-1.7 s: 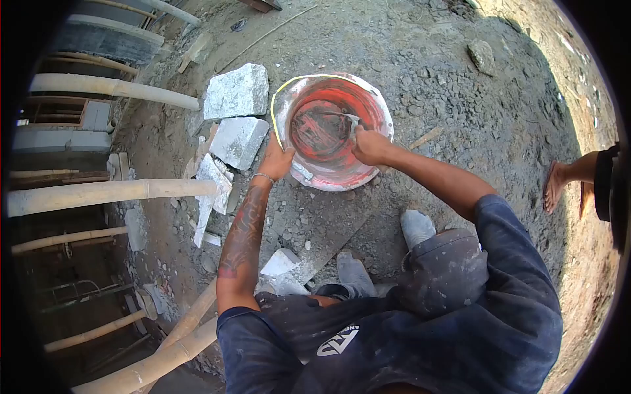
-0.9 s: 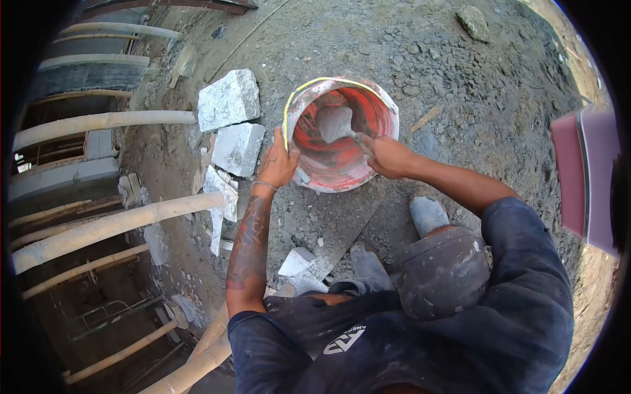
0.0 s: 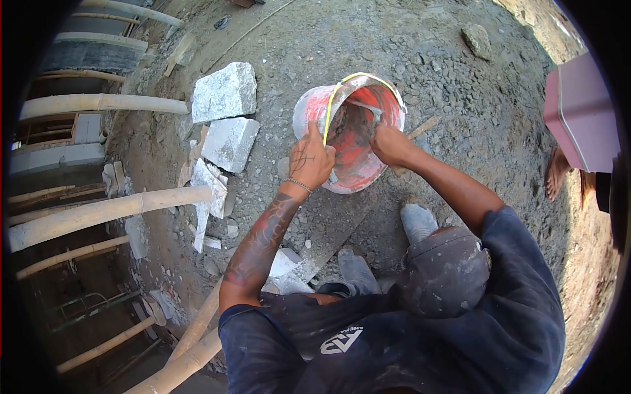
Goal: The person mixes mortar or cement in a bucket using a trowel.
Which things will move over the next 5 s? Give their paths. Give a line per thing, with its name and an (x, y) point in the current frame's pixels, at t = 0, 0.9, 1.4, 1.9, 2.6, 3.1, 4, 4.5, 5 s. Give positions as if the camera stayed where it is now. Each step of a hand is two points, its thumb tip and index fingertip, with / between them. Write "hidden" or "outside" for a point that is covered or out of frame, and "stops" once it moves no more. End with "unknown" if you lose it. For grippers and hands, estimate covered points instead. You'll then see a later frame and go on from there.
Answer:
red bucket with yellow handle: (350, 133) (346, 143) (313, 125) (316, 123) (321, 117) (341, 97) (352, 102) (353, 103) (357, 110)
steel trowel with wooden handle: (371, 111) (351, 160) (431, 105) (421, 175) (339, 140) (380, 86) (410, 96) (370, 83) (375, 128)
left hand: (327, 148)/(314, 125) (313, 179)/(301, 156) (265, 152)/(261, 143) (268, 139)/(257, 133) (278, 128)/(265, 118) (303, 73)/(306, 71) (351, 56)/(358, 55) (335, 72)/(330, 61) (348, 116)/(331, 98)
right hand: (373, 139)/(381, 140) (358, 159)/(352, 173) (437, 135)/(438, 127) (439, 201)/(441, 184) (367, 154)/(365, 144) (406, 99)/(412, 94) (426, 115)/(438, 119) (381, 109)/(387, 113) (382, 146)/(386, 147)

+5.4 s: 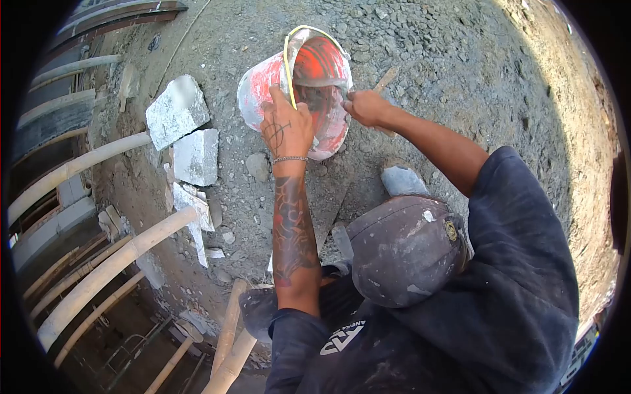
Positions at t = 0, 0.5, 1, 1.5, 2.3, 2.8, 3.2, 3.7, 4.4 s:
red bucket with yellow handle: (298, 93) (284, 103) (298, 111) (297, 126) (218, 95) (282, 120) (267, 124) (225, 101) (132, 110)
steel trowel with wooden handle: (327, 93) (303, 115) (300, 89) (310, 141) outside (360, 70) (364, 39) (465, 27) hidden
left hand: (298, 107)/(277, 94) (252, 139)/(224, 131) (296, 158)/(270, 146) (300, 179)/(272, 173) (222, 160)/(198, 157) (273, 173)/(256, 164) (271, 175)/(257, 170) (196, 140)/(196, 140) (145, 124)/(152, 131)
right hand: (348, 129)/(355, 126) (327, 131)/(328, 131) (314, 115)/(319, 114) (311, 149)/(318, 160) (434, 35)/(431, 16) (371, 112)/(370, 104) (345, 99)/(353, 92) (439, 81)/(440, 78) (546, 244)/(545, 237)

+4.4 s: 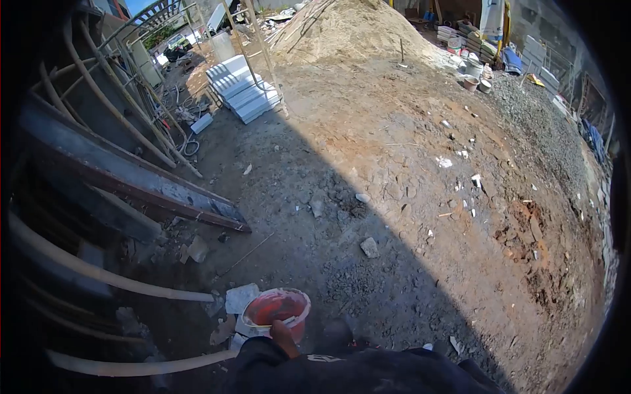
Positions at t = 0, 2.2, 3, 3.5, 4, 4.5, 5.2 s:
red bucket with yellow handle: (277, 314) (304, 91) (272, 72) (261, 49) (245, 45) (228, 50) (209, 47)
steel trowel with wooden handle: hidden hidden (310, 45) (288, 44) (272, 44) (266, 49) (243, 39)
left hand: (287, 322)/(282, 322) (300, 95)/(302, 97) (270, 73)/(271, 75) (257, 52)/(257, 53) (240, 47)/(241, 47) (223, 51)/(223, 51) (204, 46)/(204, 46)
right hand: (408, 351)/(410, 350) (379, 98)/(381, 99) (313, 49)/(315, 49) (304, 58)/(307, 58) (273, 46)/(275, 46) (267, 49)/(268, 50) (242, 42)/(244, 43)

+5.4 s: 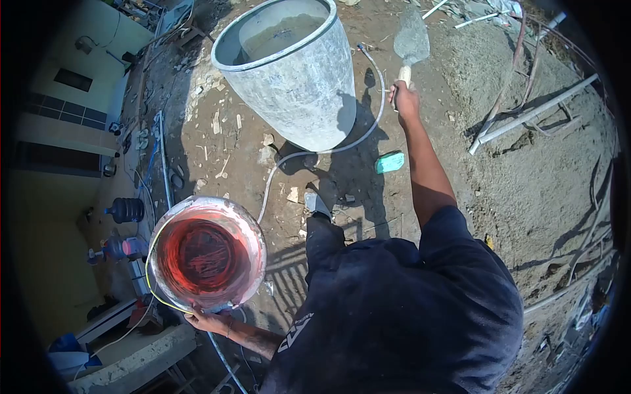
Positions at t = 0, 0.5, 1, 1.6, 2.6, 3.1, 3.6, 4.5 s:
red bucket with yellow handle: (207, 255) (164, 59) (274, 25) (283, 44) (280, 40) (258, 6) outside (449, 171)
steel trowel with wooden handle: (410, 47) (377, 91) (427, 169) (371, 206) (371, 205) (369, 192) (350, 240) (305, 302)
left hand: (191, 304)/(194, 306) (117, 96)/(115, 97) (259, 31)/(255, 26) (282, 44)/(287, 34) (288, 13)/(291, 14) outside unknown
right hand: (397, 83)/(398, 87) (353, 109)/(353, 114) (401, 179)/(399, 185) (349, 203)/(346, 215) (347, 201)/(342, 210) (344, 191)/(341, 200) (331, 227)/(327, 237) (301, 287)/(293, 284)

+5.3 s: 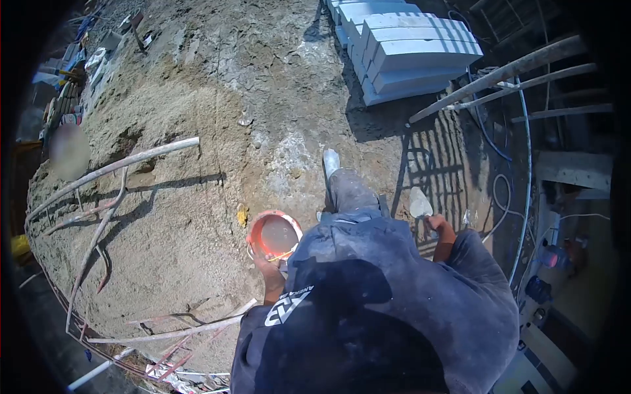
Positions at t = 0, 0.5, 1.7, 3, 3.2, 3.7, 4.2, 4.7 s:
red bucket with yellow handle: (274, 236) (246, 157) (190, 51) (124, 36) (115, 33) (107, 45) (85, 77) (67, 114)
steel trowel with wooden handle: (421, 207) (286, 21) hidden hidden outside (101, 29) (110, 38) (69, 84)
left hand: (255, 253)/(261, 256) (229, 170)/(236, 170) (186, 41)/(189, 43) (111, 39)/(112, 40) (102, 35)/(105, 33) (93, 54)/(96, 51) (74, 85)/(76, 83) (60, 116)/(62, 117)
right hand: (424, 216)/(426, 221) (291, 30)/(299, 32) outside outside outside (108, 23)/(108, 22) (112, 37)/(112, 37) (72, 79)/(73, 77)

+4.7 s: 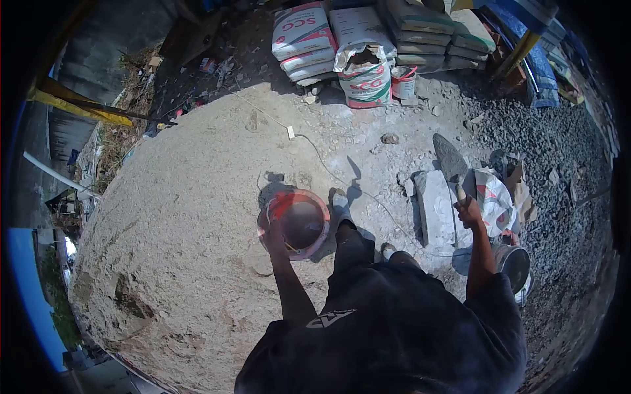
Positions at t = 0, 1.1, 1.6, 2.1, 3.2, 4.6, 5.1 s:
red bucket with yellow handle: (295, 224) (365, 112) stops
steel trowel with wooden handle: (453, 167) (391, 116) (391, 128) (357, 103) hidden hidden hidden
left hand: (274, 223)/(275, 222) (353, 108)/(352, 110) (361, 102)/(359, 107) (338, 74)/(341, 73) (305, 90)/(307, 89) (334, 53)/(337, 51) (373, 55)/(381, 52)
right hand: (455, 207)/(459, 208) (376, 121)/(375, 128) (362, 118)/(362, 125) (335, 98)/(334, 101) (434, 110)/(438, 119) (362, 61)/(367, 64) (382, 69)/(386, 71)

